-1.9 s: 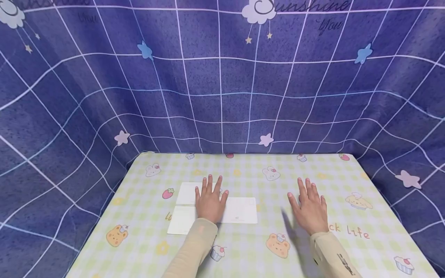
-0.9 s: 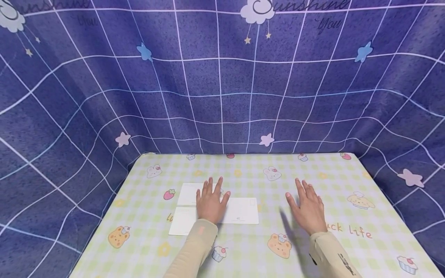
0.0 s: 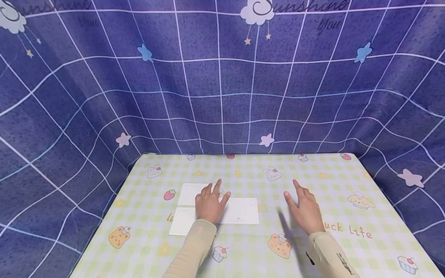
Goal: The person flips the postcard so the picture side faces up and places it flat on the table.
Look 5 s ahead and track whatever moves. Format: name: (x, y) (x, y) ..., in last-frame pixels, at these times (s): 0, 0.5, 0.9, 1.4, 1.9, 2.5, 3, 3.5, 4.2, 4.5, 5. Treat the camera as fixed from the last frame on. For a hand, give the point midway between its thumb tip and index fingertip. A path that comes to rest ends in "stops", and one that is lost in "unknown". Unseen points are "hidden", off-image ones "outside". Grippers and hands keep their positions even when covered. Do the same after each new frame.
left hand: (220, 186) (218, 187) (218, 188) (219, 190) (220, 193) (220, 197) (220, 200) (220, 202) stops
right hand: (286, 186) (283, 187) (280, 188) (275, 190) (272, 191) (269, 194) (265, 196) (261, 200) (256, 203) (255, 204) (252, 205)

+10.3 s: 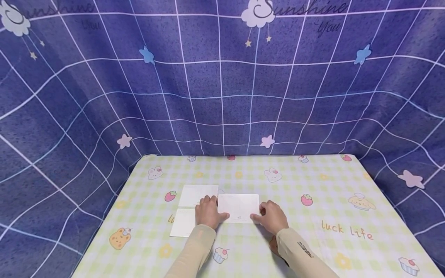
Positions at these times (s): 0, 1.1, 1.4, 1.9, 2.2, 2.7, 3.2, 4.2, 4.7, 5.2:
red and white postcard: (238, 208) (243, 206) (245, 204) (247, 202) (248, 200) (251, 200) (251, 196) (251, 200) stops
left hand: (219, 211) (221, 209) (222, 207) (225, 205) (226, 202) stops
right hand: (251, 216) (257, 215) (258, 212) (261, 209) (262, 207) (264, 206) (267, 200) (266, 199) (266, 204) (267, 200)

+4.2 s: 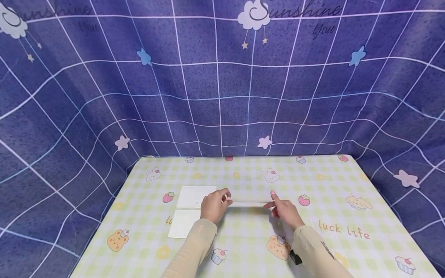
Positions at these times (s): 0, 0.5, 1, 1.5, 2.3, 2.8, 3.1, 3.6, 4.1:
red and white postcard: (249, 201) (250, 201) (252, 200) (252, 199) (252, 199) (254, 199) (256, 200) (260, 201) (266, 201)
left hand: (227, 200) (223, 200) (225, 201) (227, 199) (227, 199) (230, 199) (232, 200) (235, 201) (241, 201)
right hand: (264, 200) (264, 204) (265, 201) (264, 200) (265, 204) (267, 205) (269, 206) (273, 207) (278, 208)

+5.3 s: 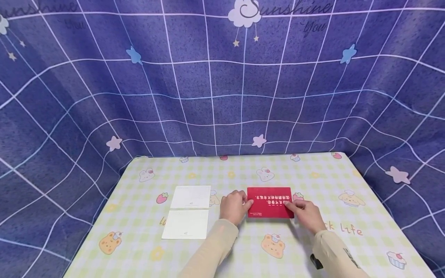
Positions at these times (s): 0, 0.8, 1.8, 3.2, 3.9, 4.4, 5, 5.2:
red and white postcard: (270, 202) (277, 204) (286, 206) (294, 212) stops
left hand: (244, 203) (251, 206) (260, 210) (268, 213) (267, 212) (267, 215) (261, 210) (257, 210)
right hand: (283, 208) (289, 209) (298, 210) (309, 214) (309, 215) (304, 211) (296, 210) (292, 209)

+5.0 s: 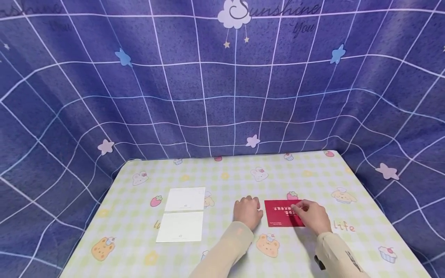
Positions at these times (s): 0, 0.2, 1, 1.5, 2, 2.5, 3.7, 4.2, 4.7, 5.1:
left hand: (255, 210) (252, 210) (242, 209) (233, 209) (226, 210) (218, 209) (198, 211) (189, 213) (180, 215) (176, 216)
right hand: (290, 209) (286, 208) (270, 206) (260, 207) (250, 208) (242, 208) (220, 211) (210, 214) (203, 218) (199, 220)

